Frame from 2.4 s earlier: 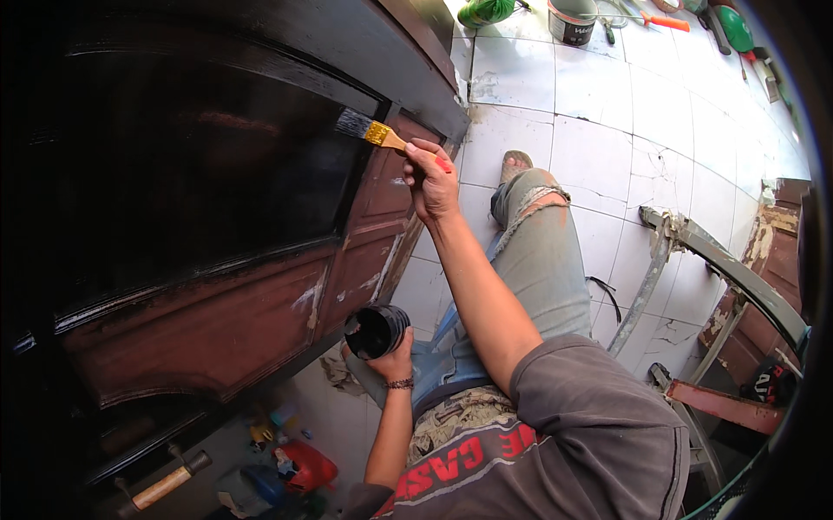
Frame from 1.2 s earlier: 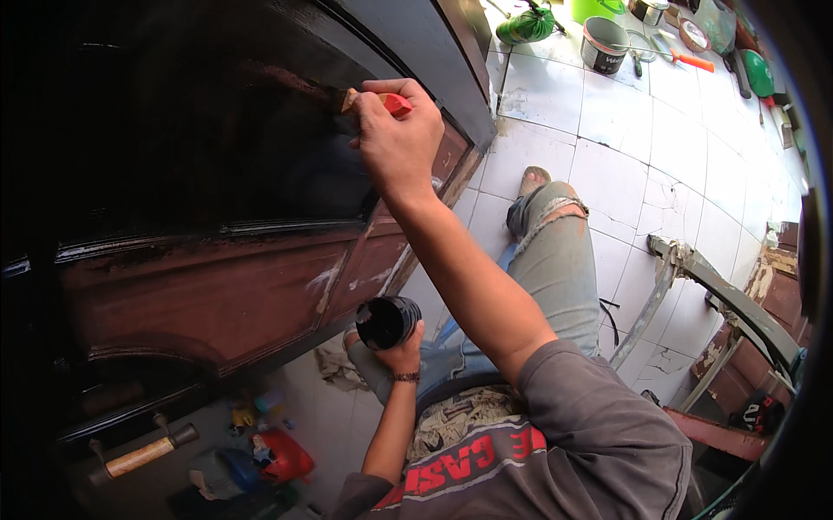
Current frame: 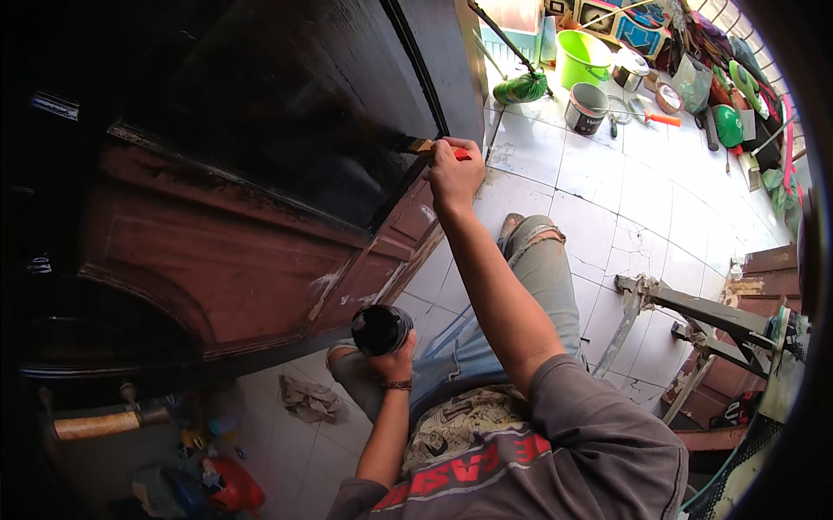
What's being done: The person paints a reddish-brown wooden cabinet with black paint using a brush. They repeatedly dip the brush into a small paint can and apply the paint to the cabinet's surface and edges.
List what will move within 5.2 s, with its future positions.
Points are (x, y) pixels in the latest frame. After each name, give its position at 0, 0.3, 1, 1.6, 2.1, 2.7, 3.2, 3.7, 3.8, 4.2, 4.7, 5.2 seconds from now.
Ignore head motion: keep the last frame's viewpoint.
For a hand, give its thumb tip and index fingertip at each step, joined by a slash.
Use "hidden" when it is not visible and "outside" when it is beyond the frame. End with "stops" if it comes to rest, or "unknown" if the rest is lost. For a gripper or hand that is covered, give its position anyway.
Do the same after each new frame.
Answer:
paintbrush with red-tipped wooden handle: (428, 148) (348, 1) (419, 108) (451, 155) (443, 167) (426, 136) (442, 181) (402, 115) (418, 149) (455, 158) (448, 197) (415, 210)
right hand: (434, 135)/(438, 134) (371, 1)/(371, 5) (426, 105)/(428, 111) (448, 146)/(450, 150) (441, 157)/(444, 160) (435, 140)/(437, 142) (442, 174)/(444, 176) (421, 124)/(420, 125) (429, 152)/(430, 153) (463, 158)/(465, 160) (448, 192)/(452, 194) (417, 201)/(423, 202)

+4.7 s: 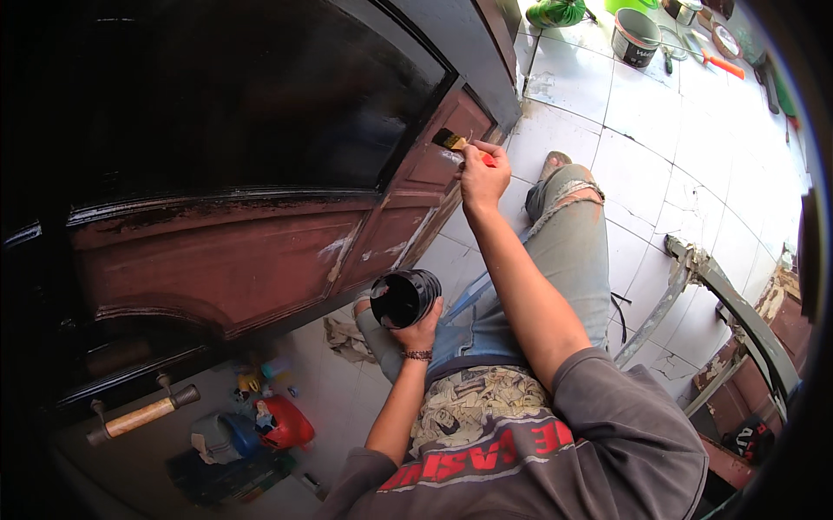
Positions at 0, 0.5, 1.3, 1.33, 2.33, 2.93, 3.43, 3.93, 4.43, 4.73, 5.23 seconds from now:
paintbrush with red-tipped wooden handle: (463, 147) (421, 168) (252, 154) (210, 162) (430, 199) (471, 196) (462, 194) (462, 191) (410, 231) (334, 346) (322, 391)
small black paint can: (405, 298) (405, 297) (401, 306) (401, 306) (392, 308) (397, 300) (405, 301) (416, 289) (408, 290) (382, 300) (348, 353)
left hand: (440, 300)/(392, 285) (439, 298)/(388, 285) (436, 305)/(394, 292) (435, 306)/(395, 292) (427, 305)/(384, 293) (433, 299)/(387, 287) (442, 300)/(393, 290) (441, 293)/(394, 287) (429, 297)/(384, 289) (403, 307)/(352, 303) (360, 346)/(309, 354)
right hand: (462, 141)/(469, 142) (420, 159)/(430, 157) (273, 155)/(288, 139) (214, 159)/(235, 134) (432, 195)/(440, 192) (476, 193)/(474, 190) (471, 191)/(467, 183) (474, 191)/(475, 183) (437, 235)/(440, 216) (336, 369)/(345, 339) (333, 394)/(317, 391)

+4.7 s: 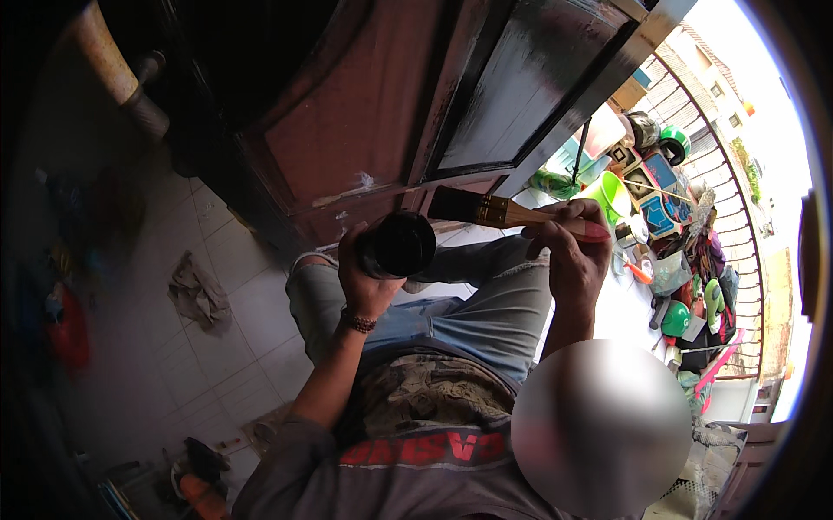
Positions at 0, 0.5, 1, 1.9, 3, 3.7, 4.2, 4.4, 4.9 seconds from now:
paintbrush with red-tipped wooden handle: (521, 216) (394, 260) (388, 260) (380, 289) (388, 246) (388, 241) (391, 247) (399, 242) (383, 253)
small black paint can: (396, 246) (363, 261) (358, 264) (358, 280) (361, 258) (367, 261) (366, 259) (365, 259) (359, 261)
left hand: (404, 264)/(367, 229) (369, 264)/(316, 232) (364, 266)/(315, 238) (359, 281)/(311, 260) (358, 260)/(316, 237) (363, 263)/(317, 238) (359, 263)/(320, 239) (356, 264)/(318, 241) (353, 265)/(312, 244)
right hand: (551, 222)/(565, 212) (404, 270)/(409, 252) (395, 264)/(406, 253) (419, 287)/(408, 294) (420, 268)/(404, 268) (402, 240)/(405, 222) (402, 252)/(412, 238) (408, 238)/(417, 225) (379, 256)/(394, 241)

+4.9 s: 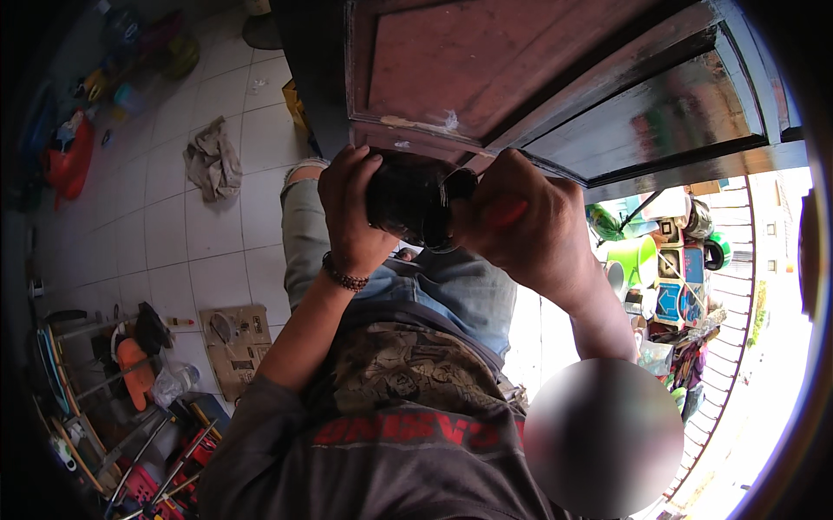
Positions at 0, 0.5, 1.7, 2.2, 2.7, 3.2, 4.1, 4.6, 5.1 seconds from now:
paintbrush with red-tipped wooden handle: (469, 208) (470, 204) (478, 240) (582, 193) (595, 102) (740, 52) (695, 33) (650, 74) (637, 85)
small black paint can: (416, 200) (415, 200) (398, 195) (381, 188) (393, 199) stops
left hand: (405, 201)/(376, 158) (407, 201)/(374, 159) (388, 203)/(367, 157) (400, 227)/(375, 183) (410, 238)/(390, 193) stops
right hand: (460, 209)/(489, 202) (460, 216)/(493, 203) (476, 252)/(469, 233) (581, 210)/(593, 205) (576, 146)/(586, 125) (730, 86)/(743, 76) (660, 77)/(675, 57) (650, 84)/(648, 76) (623, 129)/(621, 118)

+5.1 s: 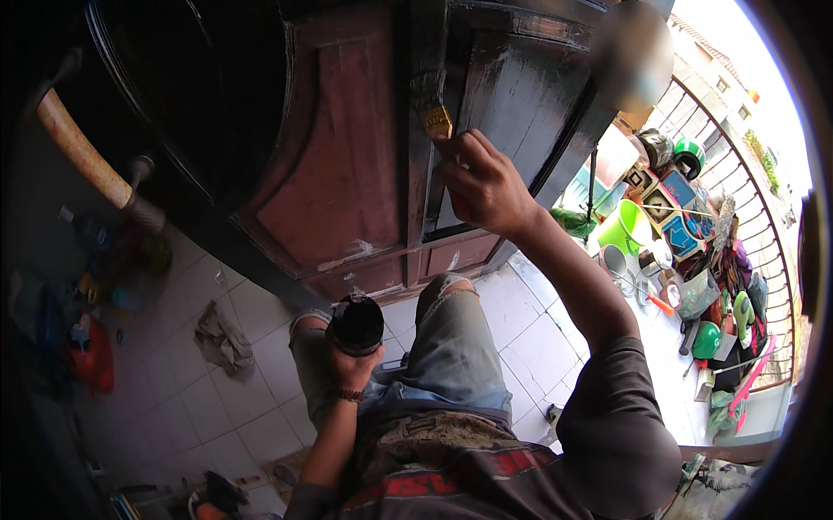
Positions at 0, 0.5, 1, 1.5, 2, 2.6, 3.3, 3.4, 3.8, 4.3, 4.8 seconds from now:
paintbrush with red-tipped wooden handle: (442, 134) (478, 87) (429, 172) (424, 243) (437, 154) (446, 143) (420, 227) (421, 201) (421, 254) (547, 48) (447, 97)
right hand: (460, 178)/(444, 176) (481, 100)/(465, 87) (448, 201)/(430, 193) (436, 268)/(424, 265) (449, 201)/(443, 200) (470, 169)/(450, 170) (435, 246)/(424, 242) (442, 220)/(426, 214) (427, 284)/(418, 277) (519, 47)/(495, 31) (473, 133)/(453, 117)

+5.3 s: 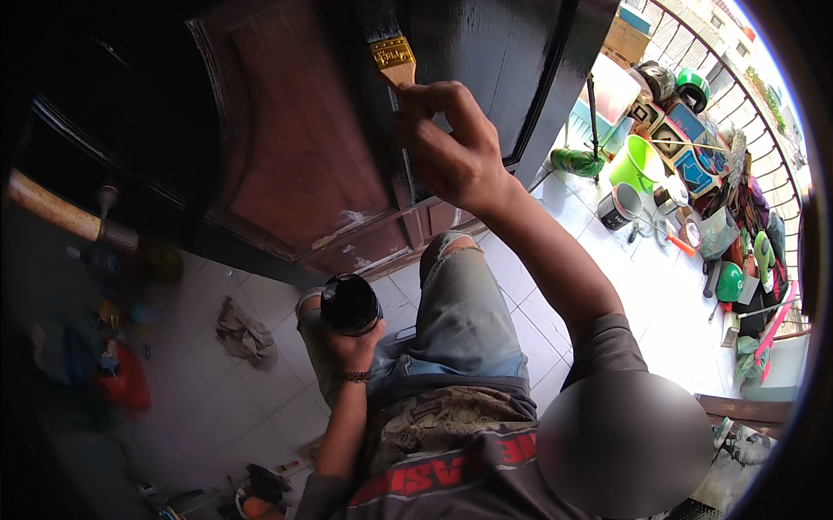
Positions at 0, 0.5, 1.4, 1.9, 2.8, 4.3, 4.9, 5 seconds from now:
paintbrush with red-tipped wooden handle: (401, 75) (397, 141) (396, 305) (373, 332) (385, 307) (383, 314) (419, 269) (452, 254)
small black paint can: (350, 304) (345, 308) (367, 307) (369, 316) (377, 308) (379, 309) (359, 300) (352, 299)
left hand: (383, 324)/(340, 295) (381, 323)/(338, 298) (378, 316)/(340, 295) (377, 318)/(341, 297) (373, 316)/(340, 295) (371, 316)/(341, 297) stops
right hand: (409, 145)/(397, 133) (411, 182)/(401, 174) (425, 315)/(425, 313) (394, 334)/(378, 342) (386, 304)/(387, 295) (401, 320)/(388, 322) (445, 256)/(442, 250) (473, 251)/(473, 251)

